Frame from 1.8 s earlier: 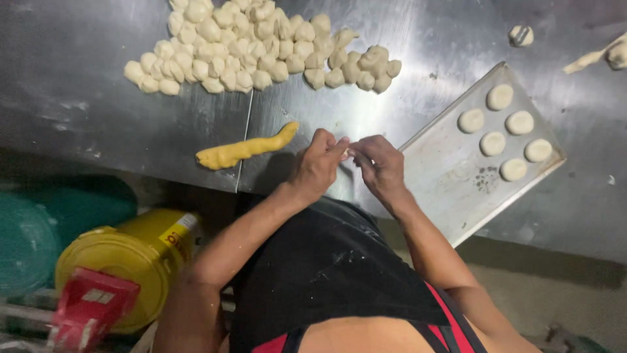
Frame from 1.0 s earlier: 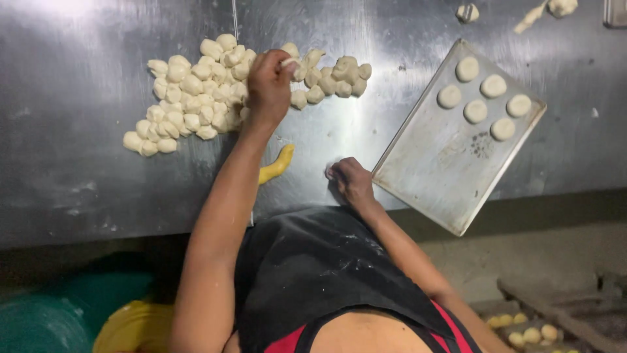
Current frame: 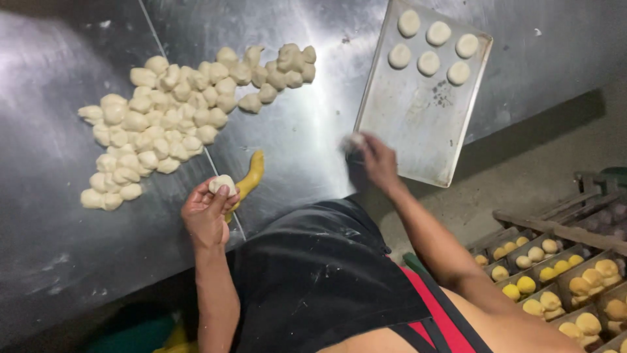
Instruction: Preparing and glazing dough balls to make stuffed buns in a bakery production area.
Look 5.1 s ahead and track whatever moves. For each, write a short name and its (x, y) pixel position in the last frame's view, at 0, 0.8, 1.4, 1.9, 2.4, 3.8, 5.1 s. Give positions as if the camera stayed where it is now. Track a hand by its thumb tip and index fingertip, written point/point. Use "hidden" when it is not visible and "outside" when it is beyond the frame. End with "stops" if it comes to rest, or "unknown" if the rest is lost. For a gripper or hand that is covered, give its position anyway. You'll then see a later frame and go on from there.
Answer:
yellow filling rope: (249, 181) (249, 181) (249, 181) (249, 181) (241, 200) stops
white dough ball: (354, 143) (393, 80) stops
white dough ball: (222, 186) (227, 215) (201, 215) (231, 157) (202, 194) (292, 150) (317, 157)
left hand: (224, 189)/(217, 180) (230, 216)/(219, 210) (204, 213)/(195, 206) (236, 164)/(232, 148) (198, 194)/(196, 188) (296, 157)/(285, 138) (214, 195)/(202, 193)
right hand: (361, 148)/(359, 135) (279, 154)/(270, 151) (260, 158)/(260, 148) (273, 164)/(276, 151) (272, 188)/(263, 181) (302, 146)/(291, 140) (293, 130)/(302, 96)

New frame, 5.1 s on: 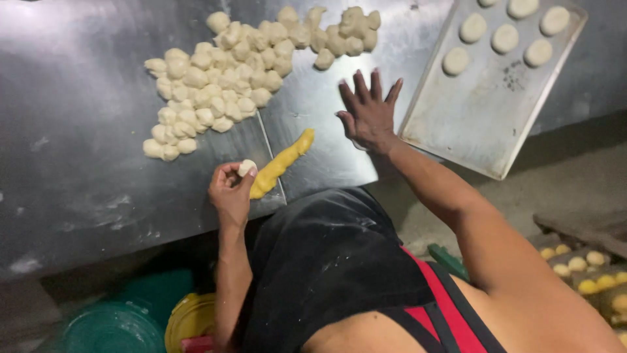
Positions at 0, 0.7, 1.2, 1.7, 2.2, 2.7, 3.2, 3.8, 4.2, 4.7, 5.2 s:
yellow filling rope: (280, 164) (280, 164) (280, 164) (269, 152) (259, 147) (251, 141) (280, 166) (286, 132) (286, 135) (271, 152) (271, 152)
white dough ball: (361, 143) (491, 98) (498, 82) (499, 74) stops
white dough ball: (247, 168) (325, 132) (318, 146) hidden hidden hidden hidden hidden hidden hidden hidden
white dough ball: hidden hidden hidden hidden hidden hidden hidden (251, 72) (251, 113) (257, 170) (312, 117)
left hand: (253, 167)/(242, 163) (324, 130)/(319, 124) (312, 147)/(310, 135) (266, 164)/(247, 147) (252, 139)/(218, 120) (243, 144)/(209, 118) (258, 200)/(240, 183) (273, 89)/(262, 72) (261, 118)/(243, 110) (259, 174)/(248, 163) (310, 127)/(308, 112)
right hand: (339, 111)/(354, 75) (494, 108)/(501, 94) (473, 93)/(475, 87) (287, 188)/(266, 165) (250, 144)/(237, 107) (273, 145)/(262, 114) (325, 165)/(315, 148) (354, 103)/(355, 88) (348, 108)/(349, 92) (362, 102)/(364, 96) (342, 128)/(339, 111)

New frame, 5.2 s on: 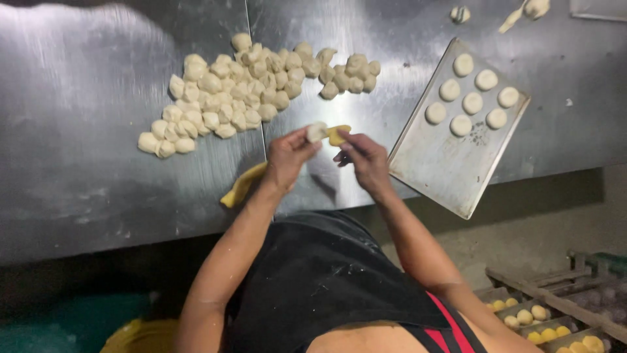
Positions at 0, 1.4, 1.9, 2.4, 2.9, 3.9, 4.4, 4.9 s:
yellow filling rope: (247, 179) (247, 179) (279, 151) (275, 163) (320, 132) (320, 132) (282, 168) (292, 157)
white dough ball: (316, 132) (366, 169) (351, 163) (343, 178) (428, 186) (502, 135) (491, 150) (491, 150)
white dough ball: hidden hidden hidden hidden (325, 87) (321, 171) (303, 205) (279, 195)
left hand: (314, 141)/(312, 128) (335, 159)/(330, 131) (286, 164)/(281, 146) (252, 182)/(247, 171) (329, 99)/(321, 88) (332, 178)/(322, 161) (307, 208)/(294, 189) (278, 199)/(271, 185)
right hand: (343, 146)/(341, 131) (362, 169)/(355, 163) (351, 155)/(354, 149) (337, 159)/(352, 133) (427, 188)/(426, 181) (454, 136)/(469, 123) (345, 142)/(344, 134) (372, 133)/(371, 128)

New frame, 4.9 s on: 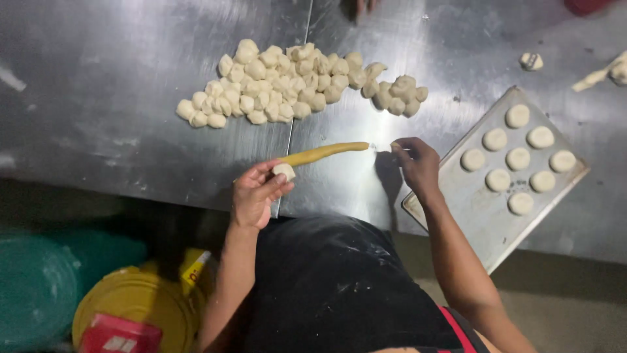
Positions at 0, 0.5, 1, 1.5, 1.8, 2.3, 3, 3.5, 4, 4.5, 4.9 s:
yellow filling rope: (309, 156) (309, 156) (315, 146) (314, 153) (273, 156) (273, 156) (273, 156) (273, 156) (273, 156) (328, 165) (334, 166)
white dough ball: (284, 173) (265, 129) (250, 138) (270, 167) (260, 165) (298, 163) (318, 162) (324, 172) (350, 197) (371, 206) (390, 200)
left hand: (282, 176)/(280, 161) (262, 140)/(265, 125) (247, 141)/(252, 133) (268, 172)/(269, 161) (259, 168)/(261, 157) (297, 165)/(301, 153) (318, 167)/(317, 155) (319, 182)/(324, 169) (345, 190)/(361, 169) (325, 191)/(329, 174) (301, 184)/(303, 171)
right hand: (394, 147)/(394, 141) (293, 144)/(291, 133) (373, 134)/(370, 121) (358, 143)/(359, 138) (368, 143)/(369, 137) (304, 172)/(302, 153) (328, 165)/(330, 159) (332, 173)/(325, 164) (348, 200)/(357, 184) (372, 207)/(374, 199) (388, 201)/(392, 196)

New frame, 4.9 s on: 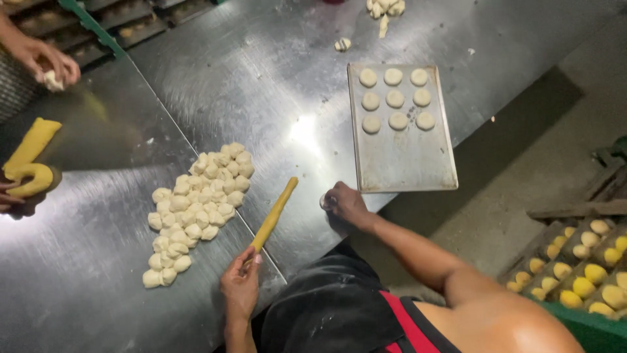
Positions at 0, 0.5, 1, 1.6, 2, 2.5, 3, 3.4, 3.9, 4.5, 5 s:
yellow filling rope: (268, 224) (266, 214) (253, 146) (253, 146) (193, 215) (201, 238) (214, 253) stops
white dough ball: (326, 202) (322, 197) (335, 175) (336, 149) (324, 150) stops
white dough ball: hidden hidden hidden hidden hidden hidden hidden hidden (31, 306) (202, 285) outside
small yellow filling piece: hidden hidden hidden hidden hidden hidden hidden (281, 167) (285, 191) (211, 220) (197, 242)
left hand: (259, 260)/(252, 250) (248, 264)/(245, 256) (279, 231)/(275, 225) (277, 221)/(272, 217) (259, 238)/(251, 234) (239, 281)/(232, 279) (227, 276)/(221, 273) (116, 320)/(113, 319) (44, 306)/(26, 312) (207, 283)/(196, 278) outside
right hand: (327, 203)/(325, 197) (304, 188)/(305, 162) (337, 183)/(332, 174) (329, 164)/(325, 145) (254, 185)/(246, 177) (246, 198)/(242, 194) (242, 169)/(240, 166) (280, 169)/(275, 162) (281, 199)/(280, 188) (214, 225)/(204, 218) (113, 295)/(116, 296)

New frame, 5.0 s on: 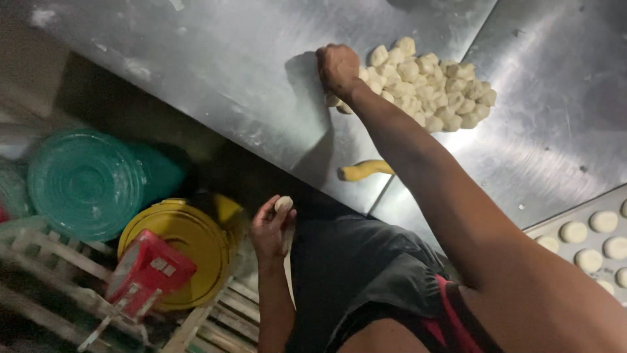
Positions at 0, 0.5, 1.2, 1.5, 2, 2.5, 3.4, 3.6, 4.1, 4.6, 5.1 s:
yellow filling rope: (370, 169) (370, 169) (370, 169) (370, 169) (370, 169) (370, 169) (370, 169) (370, 169) (370, 169) (370, 169) (374, 133)
white dough ball: (283, 204) (388, 129) (524, 203) (509, 217) (492, 236) (525, 233) (486, 218) (480, 227) (543, 258) (534, 247) (523, 235)
white dough ball: hidden hidden hidden hidden (482, 60) (511, 157) (428, 191) (420, 179) (458, 198) (455, 194) (378, 195)
small yellow filling piece: (423, 145) (404, 144) (506, 200) hidden hidden hidden hidden hidden hidden hidden hidden
left hand: (284, 204)/(279, 194) (378, 141)/(378, 125) (499, 203)/(510, 191) (495, 208)/(509, 201) (492, 66)/(487, 59) (508, 160)/(506, 151) (430, 191)/(430, 182) (420, 184)/(420, 174) (456, 202)/(455, 193) (452, 200)/(455, 189) (379, 203)/(374, 187)
right hand: (322, 65)/(320, 67) (408, 154)/(409, 138) (522, 216)/(531, 199) (506, 228)/(510, 211) (490, 238)/(487, 226) (514, 232)/(512, 229) (489, 194)/(513, 183) (474, 228)/(484, 215) (506, 253)/(535, 253) (522, 218)/(534, 212) (443, 152)/(451, 143)

